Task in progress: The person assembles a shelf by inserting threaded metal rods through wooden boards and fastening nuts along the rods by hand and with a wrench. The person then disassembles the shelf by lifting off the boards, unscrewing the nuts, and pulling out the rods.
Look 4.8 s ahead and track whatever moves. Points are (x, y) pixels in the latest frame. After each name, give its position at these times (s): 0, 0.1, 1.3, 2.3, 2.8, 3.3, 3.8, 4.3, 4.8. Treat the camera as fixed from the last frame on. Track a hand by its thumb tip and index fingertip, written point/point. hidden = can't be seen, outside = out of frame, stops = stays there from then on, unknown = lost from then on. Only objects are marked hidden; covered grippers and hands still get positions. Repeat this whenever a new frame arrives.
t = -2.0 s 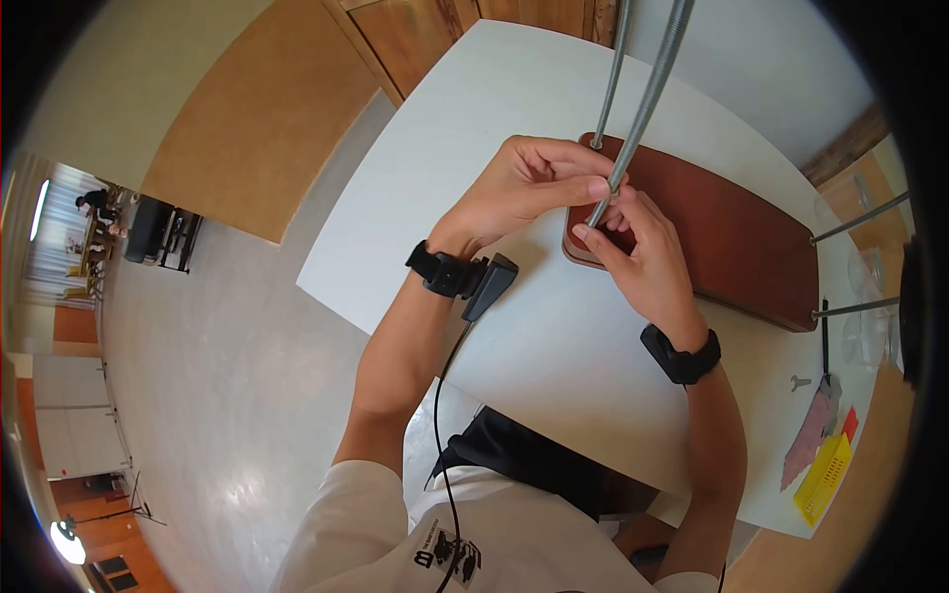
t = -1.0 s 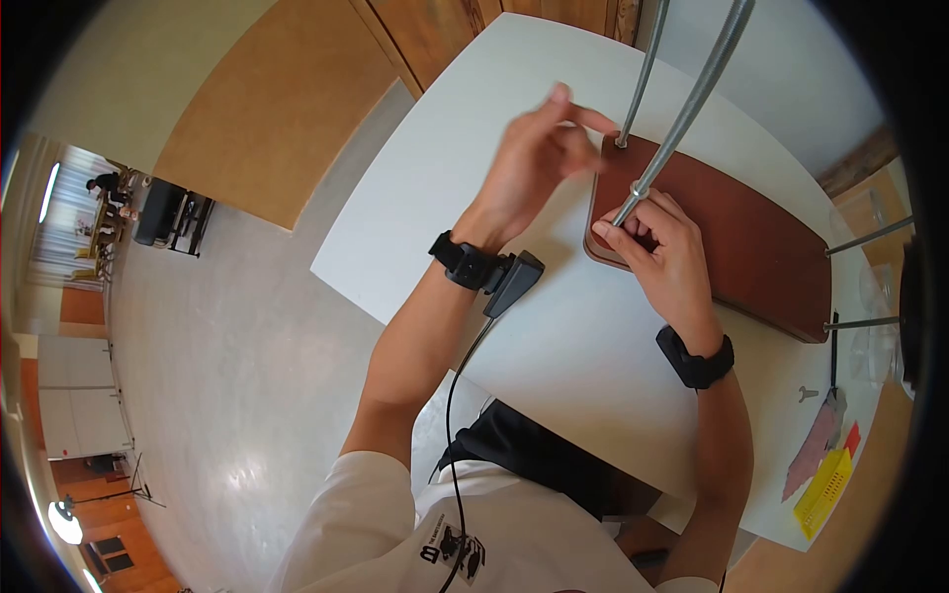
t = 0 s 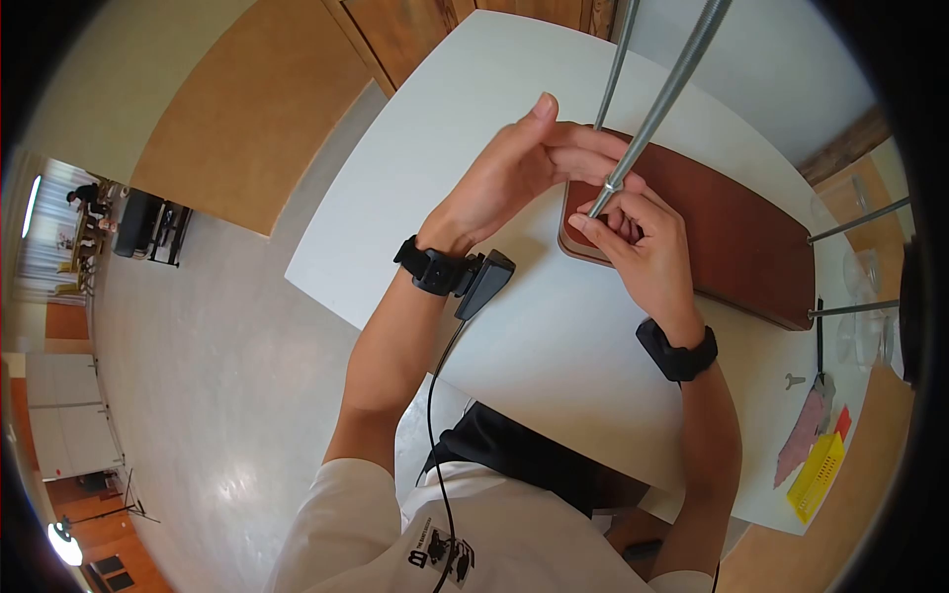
silver metal flange nut: (612, 185) (613, 179) (590, 132) (608, 118) (568, 107) (600, 131) (604, 147) (625, 157) (622, 148)
left hand: (537, 81)/(614, 137) (472, 77)/(548, 124) (480, 61)/(574, 136) (619, 111)/(589, 93) (555, 99)/(541, 87) (551, 136)/(604, 102) (519, 89)/(584, 95) (481, 95)/(600, 98) (435, 96)/(558, 87)
right hand: (580, 221)/(595, 214) (581, 220)/(606, 221) (582, 195)/(594, 190) (569, 177)/(566, 171) (581, 186)/(576, 178) (565, 183)/(565, 182) (595, 207)/(612, 206) stops

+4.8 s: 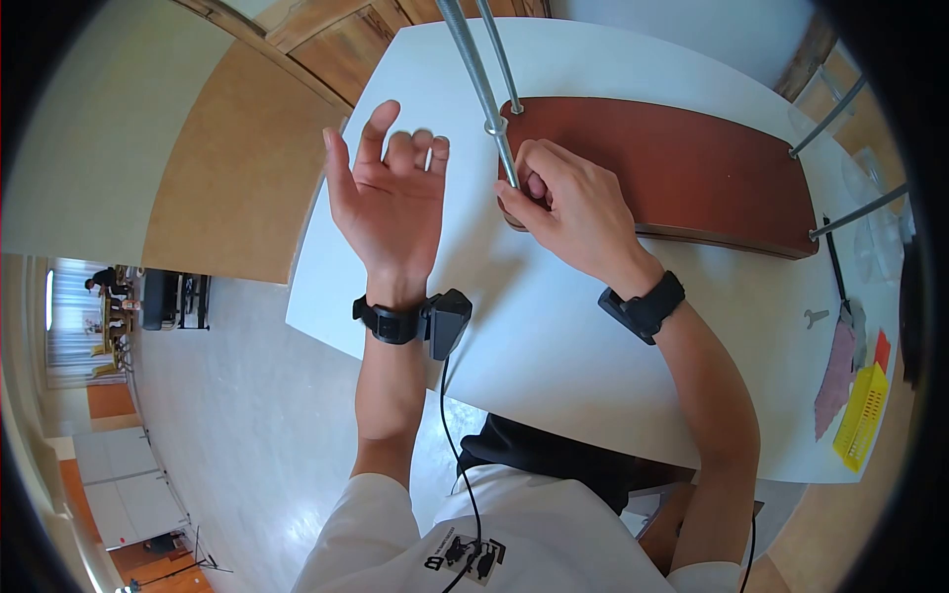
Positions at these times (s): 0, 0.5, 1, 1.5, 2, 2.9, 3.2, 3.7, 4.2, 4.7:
left hand: (312, 150)/(393, 101) (347, 129)/(454, 84) (318, 145)/(405, 97) (424, 123)/(477, 92) (475, 126)/(500, 102) (505, 122)/(500, 107) (496, 119)/(514, 101) (490, 130)/(507, 100) (479, 119)/(496, 104) (482, 120)/(504, 116)
right hand: (508, 188)/(531, 186) (510, 190)/(533, 188) (508, 189)/(533, 188) (505, 190)/(529, 187) (506, 192)/(522, 181) (501, 188)/(524, 184) (504, 189)/(518, 180) (504, 188)/(511, 174) (507, 189)/(521, 188) (508, 190)/(524, 185)

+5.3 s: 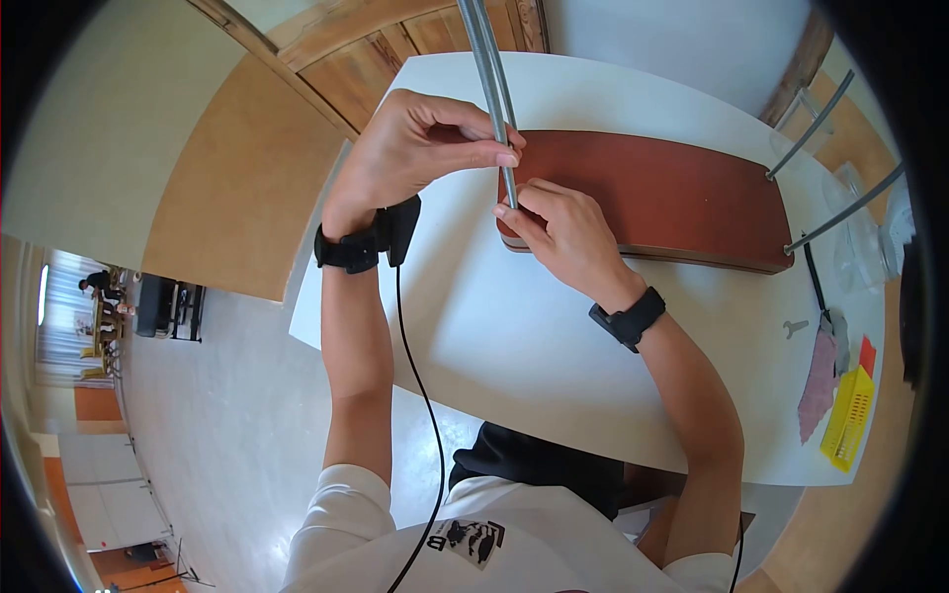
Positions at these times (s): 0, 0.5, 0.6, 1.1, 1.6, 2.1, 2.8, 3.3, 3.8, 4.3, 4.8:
left hand: (503, 160)/(503, 152) (501, 150)/(515, 124) (500, 151)/(513, 126) (509, 154)/(499, 119) (506, 153)/(499, 123) (505, 152)/(503, 128) (494, 157)/(517, 144) (491, 136)/(502, 112) (397, 61)/(493, 101) (411, 15)/(522, 110) (335, 17)/(434, 75)
right hand: (504, 209)/(531, 226) (508, 212)/(521, 217) (507, 213)/(520, 217) (509, 213)/(518, 215) (508, 213)/(519, 215) (510, 214)/(522, 219) (508, 215)/(519, 217) (507, 215)/(519, 216) (510, 211)/(527, 220) (508, 210)/(523, 214) (502, 207)/(518, 210)

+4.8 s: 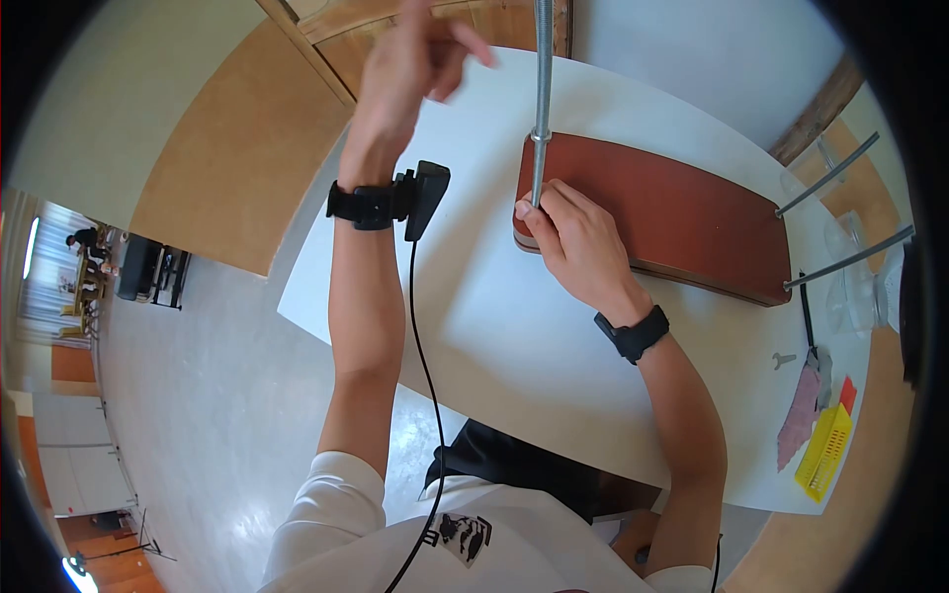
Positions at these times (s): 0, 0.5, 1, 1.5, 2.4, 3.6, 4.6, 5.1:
silver metal flange nut: (541, 136) (542, 133) (540, 128) (533, 124) (533, 115) (544, 98) (540, 92) (532, 91)
left hand: outside/(482, 62) outside/(453, 58) outside/(473, 34) outside/(486, 28) outside outside/(457, 23) outside outside/(522, 31)

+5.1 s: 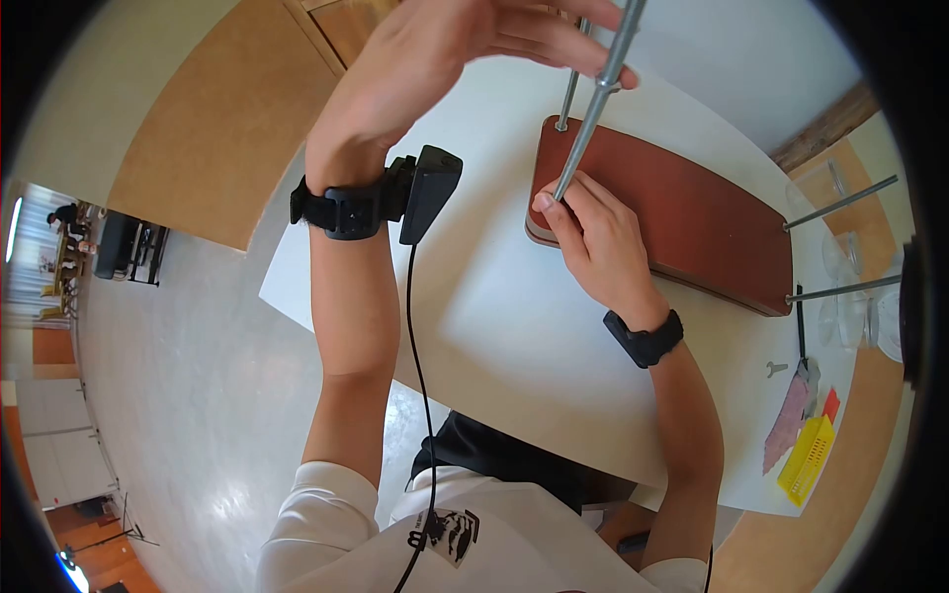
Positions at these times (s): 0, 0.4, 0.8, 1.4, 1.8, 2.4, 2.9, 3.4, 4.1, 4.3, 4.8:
silver metal flange nut: (608, 83) (605, 78) (605, 75) (619, 59) (620, 55) (613, 56) (623, 46) (628, 44) (616, 41) (628, 28) (632, 22)
left hand: outside/(595, 14) outside outside outside outside outside outside outside outside outside outside

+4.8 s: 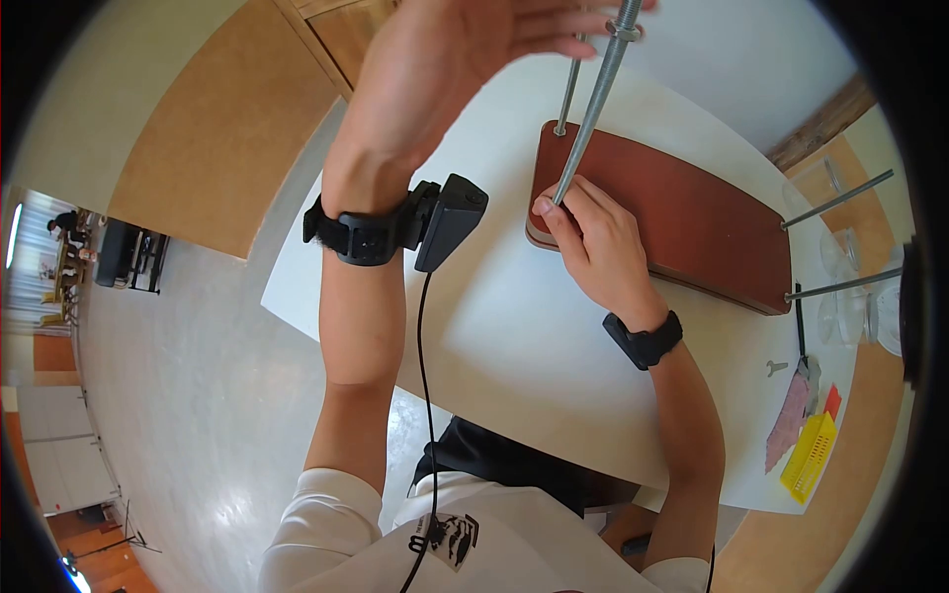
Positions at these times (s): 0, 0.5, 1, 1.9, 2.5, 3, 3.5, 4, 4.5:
silver metal flange nut: (624, 30) (622, 31) (616, 27) (634, 13) (635, 5) (631, 3) outside outside outside

